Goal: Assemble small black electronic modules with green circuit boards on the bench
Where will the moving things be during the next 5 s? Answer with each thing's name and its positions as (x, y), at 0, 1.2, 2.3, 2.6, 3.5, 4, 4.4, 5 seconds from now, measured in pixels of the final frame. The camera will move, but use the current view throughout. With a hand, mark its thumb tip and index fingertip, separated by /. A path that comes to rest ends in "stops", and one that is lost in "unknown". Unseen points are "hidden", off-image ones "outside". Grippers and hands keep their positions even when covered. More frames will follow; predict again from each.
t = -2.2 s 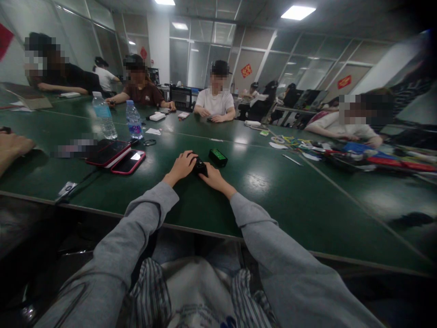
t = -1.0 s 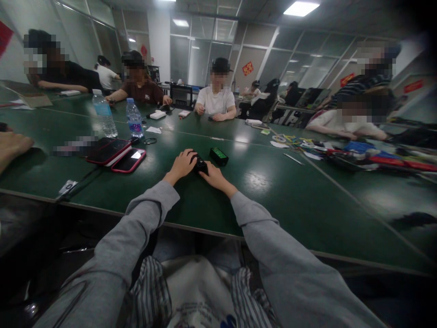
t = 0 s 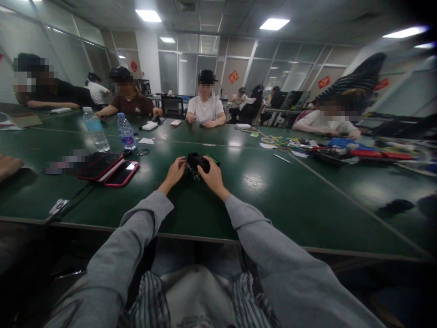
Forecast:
green circuit board module: (193, 173) (188, 169) stops
black plastic enclosure: (210, 165) (210, 165) (208, 163) (208, 163) (212, 167) (219, 164) (223, 161) (220, 164)
green circuit board module: (214, 160) (214, 160) (210, 159) (210, 158) (214, 162) (221, 161) (227, 158) (223, 162)
right hand: (200, 166)/(204, 156) (197, 172)/(199, 163) (212, 169)/(213, 163) (212, 170)/(213, 163) (218, 162)/(221, 163) (221, 169)/(225, 162) (226, 162)/(230, 157) (222, 165)/(229, 159)

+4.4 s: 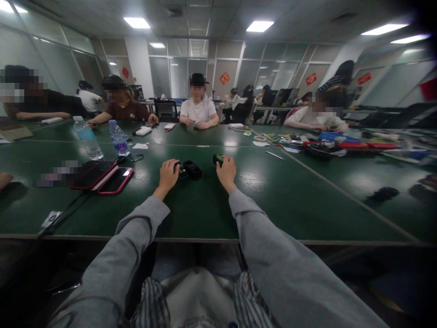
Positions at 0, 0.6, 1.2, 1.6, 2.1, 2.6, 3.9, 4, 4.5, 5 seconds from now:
black plastic enclosure: (216, 161) (214, 165) (215, 165) (212, 167) (219, 162) (213, 163) (205, 166) stops
green circuit board module: (219, 159) (216, 162) (216, 161) (211, 163) hidden hidden (227, 164) stops
left hand: (178, 165)/(179, 161) (177, 166)/(179, 162) (171, 171)/(172, 169) (172, 173)/(172, 169) (172, 173)/(172, 169) (172, 173)/(172, 169) (175, 166)/(173, 162) stops
right hand: (219, 163)/(222, 158) (215, 166)/(222, 160) (218, 168)/(220, 160) (212, 170)/(216, 161) (221, 166)/(225, 159) (213, 168)/(215, 160) (208, 164)/(208, 158) (203, 167)/(202, 162) (197, 172)/(195, 168) (196, 172)/(196, 169)

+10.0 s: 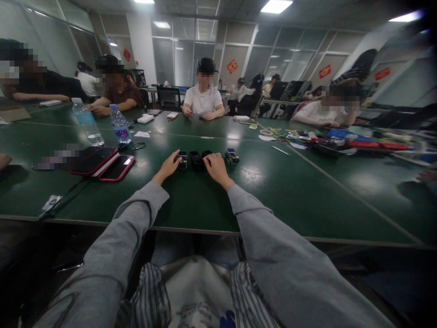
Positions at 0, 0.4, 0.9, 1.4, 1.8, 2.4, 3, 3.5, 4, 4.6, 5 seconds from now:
left hand: (181, 159)/(180, 150) (181, 158)/(180, 150) (180, 159)/(179, 150) (181, 158)/(180, 150) (181, 159)/(180, 150) (181, 159)/(180, 150) (181, 159)/(180, 150) (181, 159)/(180, 150) (181, 159)/(180, 150) (181, 159)/(180, 150) (187, 165)/(181, 150)
right hand: (205, 159)/(204, 160) (204, 161)/(203, 161) (204, 160)/(203, 161) (204, 161)/(203, 162) (204, 161)/(203, 162) (204, 161)/(203, 162) (204, 161)/(203, 162) (203, 161)/(203, 160) (199, 165)/(198, 159) (199, 163)/(198, 158) (206, 159)/(205, 154)

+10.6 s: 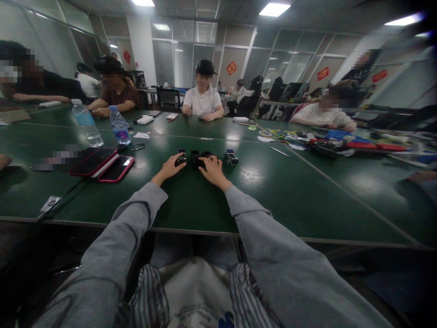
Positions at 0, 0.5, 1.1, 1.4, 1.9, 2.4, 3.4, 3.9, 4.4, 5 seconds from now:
right hand: (201, 167)/(200, 159) (200, 167)/(200, 159) (201, 166)/(200, 160) (201, 166)/(200, 159) (201, 165)/(200, 159) (208, 159)/(205, 155) (222, 157)/(223, 154) (219, 157)/(218, 157) stops

